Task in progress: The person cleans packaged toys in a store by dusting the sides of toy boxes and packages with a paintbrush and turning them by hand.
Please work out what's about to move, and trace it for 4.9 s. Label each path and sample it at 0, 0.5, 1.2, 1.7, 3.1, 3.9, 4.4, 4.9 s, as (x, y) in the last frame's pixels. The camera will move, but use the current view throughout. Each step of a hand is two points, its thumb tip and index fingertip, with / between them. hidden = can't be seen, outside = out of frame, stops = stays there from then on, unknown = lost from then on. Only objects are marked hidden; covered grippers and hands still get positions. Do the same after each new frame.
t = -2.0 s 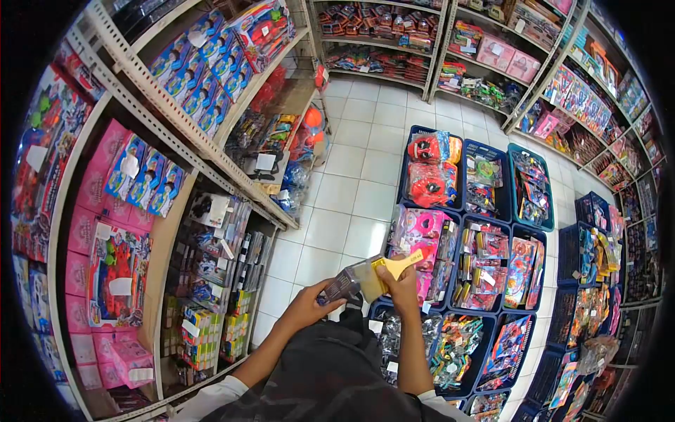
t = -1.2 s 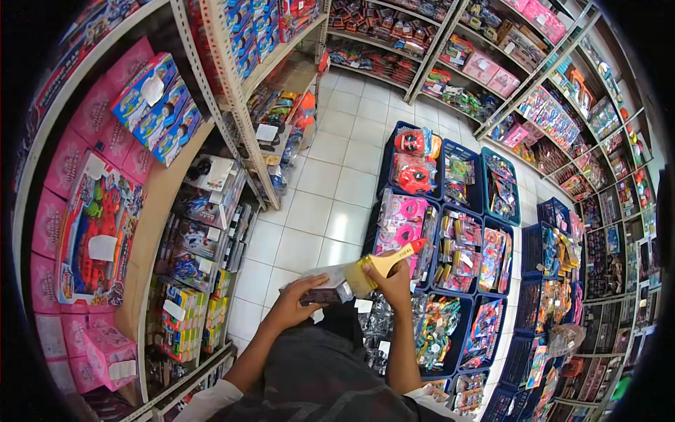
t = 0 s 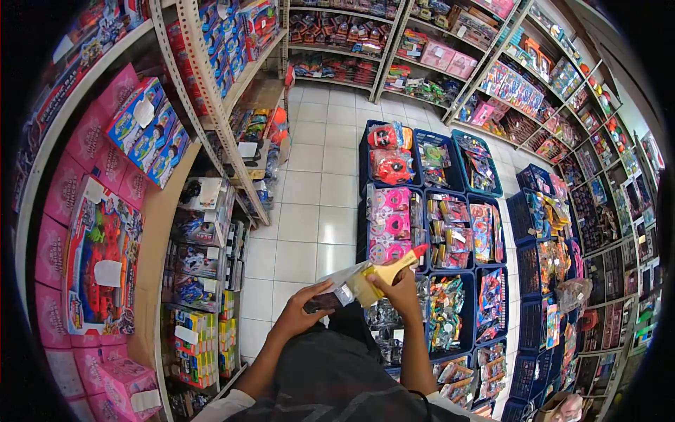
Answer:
gray toy car box: (336, 290) (335, 289) (325, 273) (324, 269) (321, 282) (321, 276) (328, 268) (330, 263)
yellow paintbrush with red tip: (387, 272) (392, 263) (373, 260) (377, 252) (371, 252) (372, 256) (378, 256) (377, 246)
left hand: (330, 312)/(330, 281) (323, 309)/(329, 278) (319, 297)/(318, 268) (317, 294)/(316, 265) (317, 304)/(316, 275) (316, 300)/(313, 269) (325, 292)/(324, 262) (322, 270)/(318, 267)
right hand: (375, 272)/(381, 268) (375, 267)/(380, 265) (363, 258)/(369, 256) (361, 253)/(368, 252) (352, 256)/(361, 254) (351, 265)/(361, 257) (362, 259)/(371, 257) (362, 245)/(365, 245)

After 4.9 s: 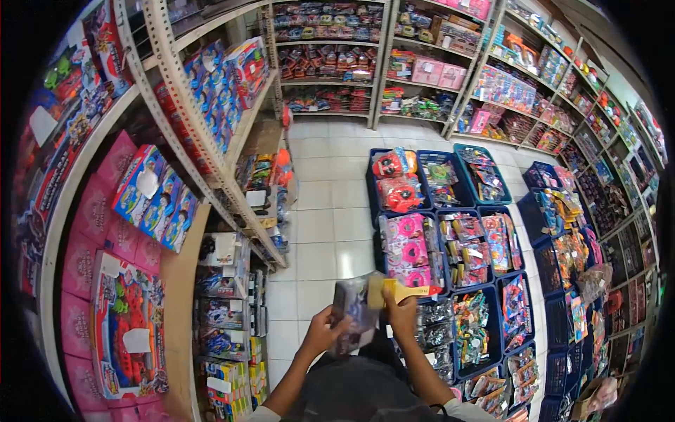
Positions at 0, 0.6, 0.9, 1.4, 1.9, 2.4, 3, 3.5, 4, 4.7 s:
gray toy car box: (355, 313) (337, 288) (347, 260) (370, 245) (365, 224) (379, 221) (390, 217) (388, 226) (390, 242) (395, 235)
yellow paintbrush with red tip: (399, 291) (372, 277) (389, 248) (400, 239) (399, 229) (410, 219) (419, 217) (413, 223) (404, 234) (417, 215)
left hand: (349, 321)/(344, 318) (319, 281)/(324, 291) (325, 254)/(332, 265) (347, 241)/(353, 250) (345, 222)/(351, 231) (364, 213)/(369, 223) (374, 211)/(379, 221) (374, 223)/(378, 231) (375, 240)/(380, 249) (385, 227)/(385, 236)
right hand: (384, 293)/(387, 291) (359, 290)/(365, 280) (379, 260)/(382, 253) (399, 255)/(396, 246) (396, 243)/(395, 232) (405, 230)/(407, 221) (412, 225)/(415, 219) (407, 236)/(407, 227) (404, 248)/(402, 243) (407, 225)/(408, 222)

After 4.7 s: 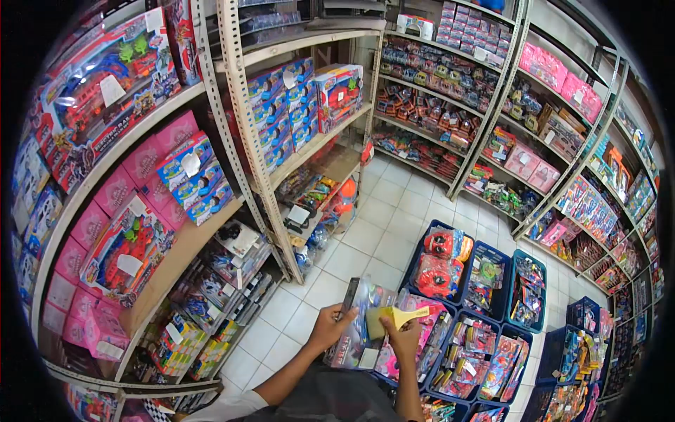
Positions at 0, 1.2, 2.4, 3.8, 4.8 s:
gray toy car box: (362, 324) (253, 311) (234, 319) (257, 347) (243, 314)
yellow paintbrush with red tip: (399, 318) (290, 313) (270, 326) (291, 318) (271, 326)
left hand: (356, 312)/(354, 319) (240, 300)/(244, 311) (223, 309)/(226, 320) (254, 347)/(258, 343) (231, 307)/(225, 315)
right hand: (381, 321)/(387, 318) (274, 323)/(283, 316) (254, 334)/(266, 329) (276, 317)/(288, 315) (257, 332)/(269, 325)

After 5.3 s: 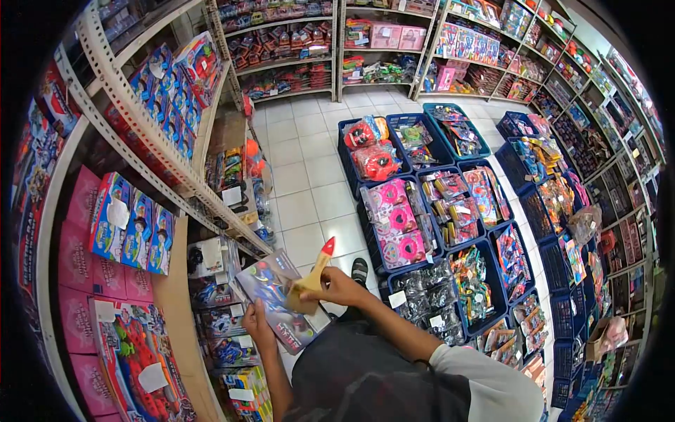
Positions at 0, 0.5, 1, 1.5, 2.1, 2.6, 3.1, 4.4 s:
gray toy car box: (281, 299) (297, 287) (311, 279) (352, 264) (374, 259) (377, 267) (383, 264) (371, 272)
yellow paintbrush with red tip: (310, 281) (333, 272) (342, 268) (388, 245) (407, 241) (400, 237) (397, 240) (391, 229)
left hand: (260, 301)/(263, 315) (274, 285)/(277, 299) (285, 277)/(293, 289) (324, 259)/(333, 261) (346, 256)/(355, 259) (353, 267)/(362, 272) (361, 262)/(370, 270) (368, 265)/(363, 266)
right hand: (306, 294)/(308, 281) (321, 290)/(322, 278) (340, 281)/(339, 268) (384, 255)/(382, 245) (404, 250)/(400, 244) (398, 252)/(397, 248) (396, 252)/(395, 249) (388, 236)/(392, 238)

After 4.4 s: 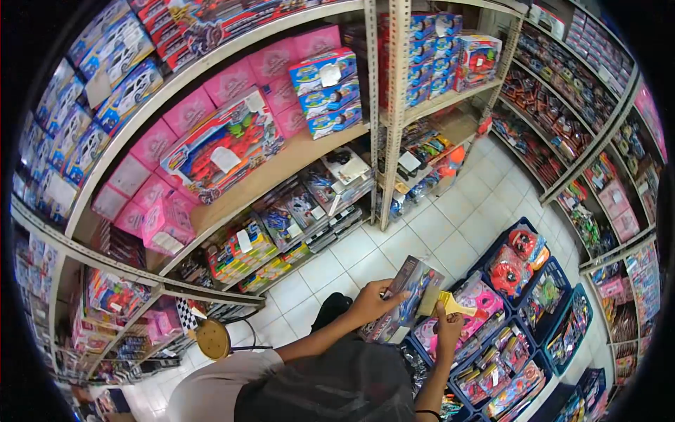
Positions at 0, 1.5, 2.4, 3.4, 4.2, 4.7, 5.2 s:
gray toy car box: (402, 301) (343, 249) (332, 244) (339, 254) stops
yellow paintbrush with red tip: (449, 305) (381, 259) (378, 260) (391, 256) (385, 252) (377, 253) (379, 248)
left hand: (407, 295)/(404, 292) (343, 239)/(344, 242) (332, 234)/(330, 243) (339, 254)/(343, 253) (342, 251)/(344, 251) (338, 248)/(341, 248) unknown
right hand: (442, 305)/(442, 311) (369, 257)/(375, 271) (363, 258)/(366, 267) (376, 254)/(377, 262) (372, 251)/(377, 260) (369, 251)/(372, 259) (363, 246)/(367, 254)

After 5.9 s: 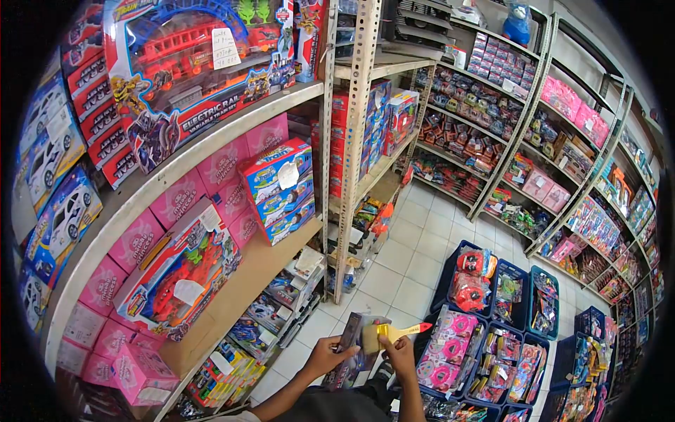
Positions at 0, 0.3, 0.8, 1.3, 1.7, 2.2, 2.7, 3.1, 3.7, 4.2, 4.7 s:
gray toy car box: (355, 349) (352, 351) (354, 352) (354, 346) (354, 346) (343, 355) (335, 345) (318, 367) (348, 369) (396, 381) (395, 394)
yellow paintbrush with red tip: (392, 334) (391, 335) (394, 336) (398, 333) (398, 336) (401, 336) (374, 358) (358, 356) (394, 369) (416, 398) (431, 379)
left hand: (357, 350)/(355, 347) (355, 351)/(354, 348) (356, 353)/(355, 348) (353, 353)/(352, 349) (350, 361)/(348, 352) (340, 372)/(339, 351) (329, 366)/(327, 360) (299, 361)/(303, 365) (326, 360)/(331, 368) (380, 371)/(381, 375) (385, 381)/(384, 388)
right hand: (382, 338)/(384, 341) (381, 338)/(384, 342) (386, 338)/(387, 342) (388, 335)/(388, 342) (393, 338)/(392, 341) (392, 340)/(389, 337) (363, 359)/(365, 357) (346, 367)/(352, 360) (376, 384)/(385, 383) (411, 407)/(416, 405) (414, 393)/(417, 388)

